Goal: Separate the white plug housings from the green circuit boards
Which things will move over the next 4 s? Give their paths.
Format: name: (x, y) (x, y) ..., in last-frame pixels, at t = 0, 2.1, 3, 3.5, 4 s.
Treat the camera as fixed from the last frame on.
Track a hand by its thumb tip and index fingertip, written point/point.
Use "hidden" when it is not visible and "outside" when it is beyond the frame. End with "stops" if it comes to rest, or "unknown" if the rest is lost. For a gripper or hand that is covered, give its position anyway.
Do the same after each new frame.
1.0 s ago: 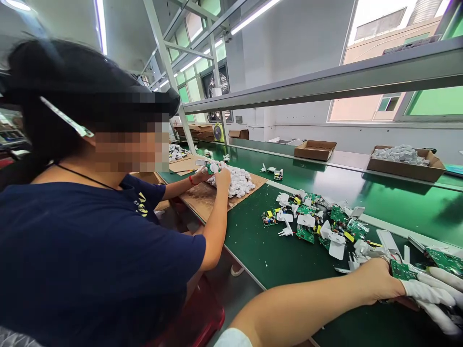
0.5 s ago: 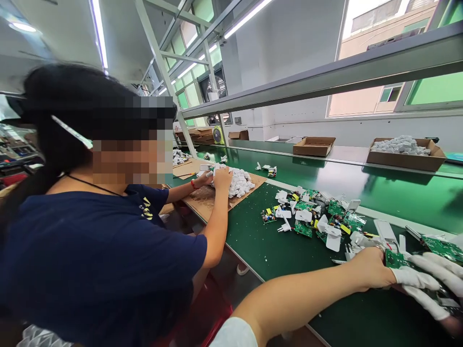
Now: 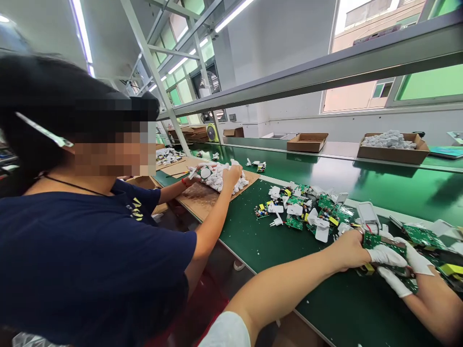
green circuit board with white plug: (376, 245) (414, 259) (403, 254) (388, 249) (392, 254)
left hand: (409, 261)/(405, 245) (397, 252)/(410, 267) (418, 266)/(404, 254) (403, 249)/(407, 257) (393, 250)/(406, 257)

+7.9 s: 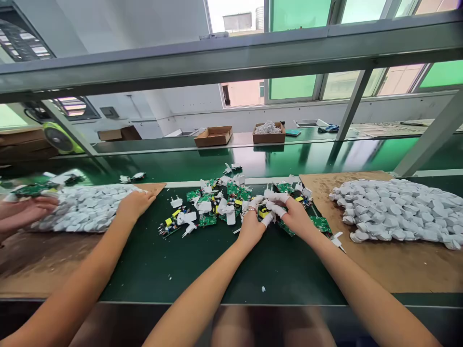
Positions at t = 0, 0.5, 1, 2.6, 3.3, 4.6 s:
green circuit board with white plug: (265, 209) (264, 211) (259, 213) (238, 209) (212, 174) (212, 174)
green circuit board with white plug: hidden hidden hidden hidden (269, 214) (259, 208)
left hand: (271, 213)/(264, 197) (269, 209)/(263, 196) (259, 199)/(258, 197) (256, 196)/(261, 195) (277, 218)/(279, 218) (257, 207)/(262, 202)
right hand: (273, 205)/(266, 198) (270, 207)/(268, 194) (265, 215)/(267, 195) (266, 208)/(268, 187) (296, 180)/(308, 189) (322, 183)/(325, 182)

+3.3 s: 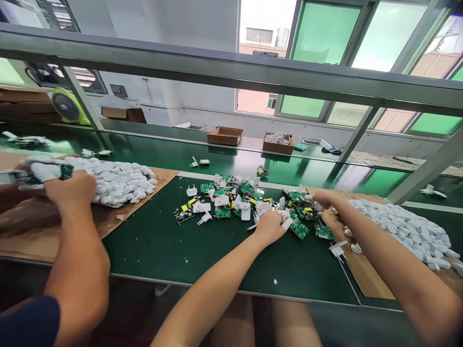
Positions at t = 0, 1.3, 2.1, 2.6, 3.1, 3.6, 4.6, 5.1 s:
left hand: (289, 220)/(289, 222) (279, 206)/(280, 203) (269, 194)/(275, 197) (286, 208)/(281, 202) (279, 200)/(274, 199) (282, 203)/(277, 202) (281, 201)/(282, 202) unknown
right hand: (305, 190)/(315, 200) (328, 196)/(330, 196) (280, 209)/(276, 196) (275, 218)/(281, 191) (274, 217)/(276, 196) (271, 218)/(270, 214) (282, 208)/(276, 208) (277, 211)/(274, 206)

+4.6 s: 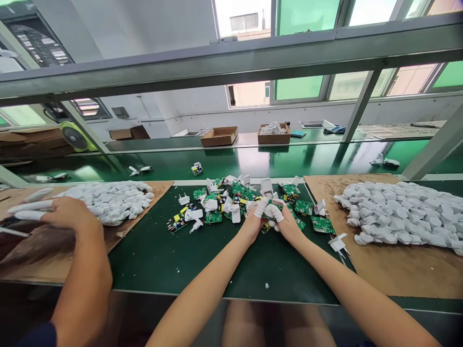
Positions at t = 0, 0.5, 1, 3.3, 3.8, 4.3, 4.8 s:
green circuit board with white plug: (269, 212) (262, 208) (267, 206) (315, 166) stops
right hand: (270, 206)/(267, 206) (264, 211)/(265, 204) (268, 206)/(271, 210) (350, 184)/(344, 186) (265, 225)/(261, 226) (274, 205)/(264, 199) (272, 204)/(275, 188)

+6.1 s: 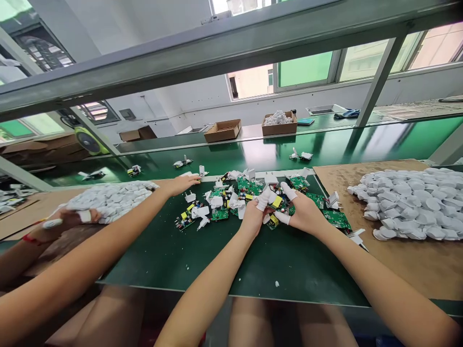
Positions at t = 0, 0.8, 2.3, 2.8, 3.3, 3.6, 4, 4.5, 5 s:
green circuit board with white plug: (275, 206) (232, 207) (194, 170) stops
green circuit board with white plug: hidden hidden (291, 211) (297, 220) (293, 240) (291, 254) (294, 247) (276, 208) (278, 206)
left hand: (269, 192)/(275, 195) (258, 182)/(265, 185) (283, 218)/(283, 205) (291, 231)/(294, 225) (293, 243)/(287, 229) (287, 255)/(292, 233) (295, 262)/(295, 239) (267, 189)/(280, 194) (277, 201)/(280, 196)
right hand: (279, 210)/(278, 181) (280, 190)/(275, 184) unknown

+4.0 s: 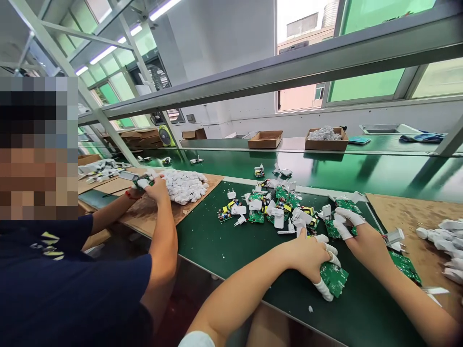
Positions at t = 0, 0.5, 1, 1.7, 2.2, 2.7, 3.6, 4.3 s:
green circuit board with white plug: (333, 278) (318, 228) (323, 226) (324, 232) (323, 230) (314, 224) (315, 230) (319, 225)
left hand: (334, 294)/(335, 269) (310, 206)/(323, 214) (324, 221)/(325, 217) (323, 214)/(326, 217) (336, 233)/(331, 223) (329, 227)/(322, 219) (309, 205)/(316, 206) (318, 211)/(319, 210)
right hand: (340, 220)/(334, 211) (342, 222)/(334, 211) (336, 224)/(329, 213) (325, 230)/(318, 220) (325, 230)/(318, 222) (317, 239)/(317, 209) (426, 193)/(416, 171) (327, 228)/(326, 219)

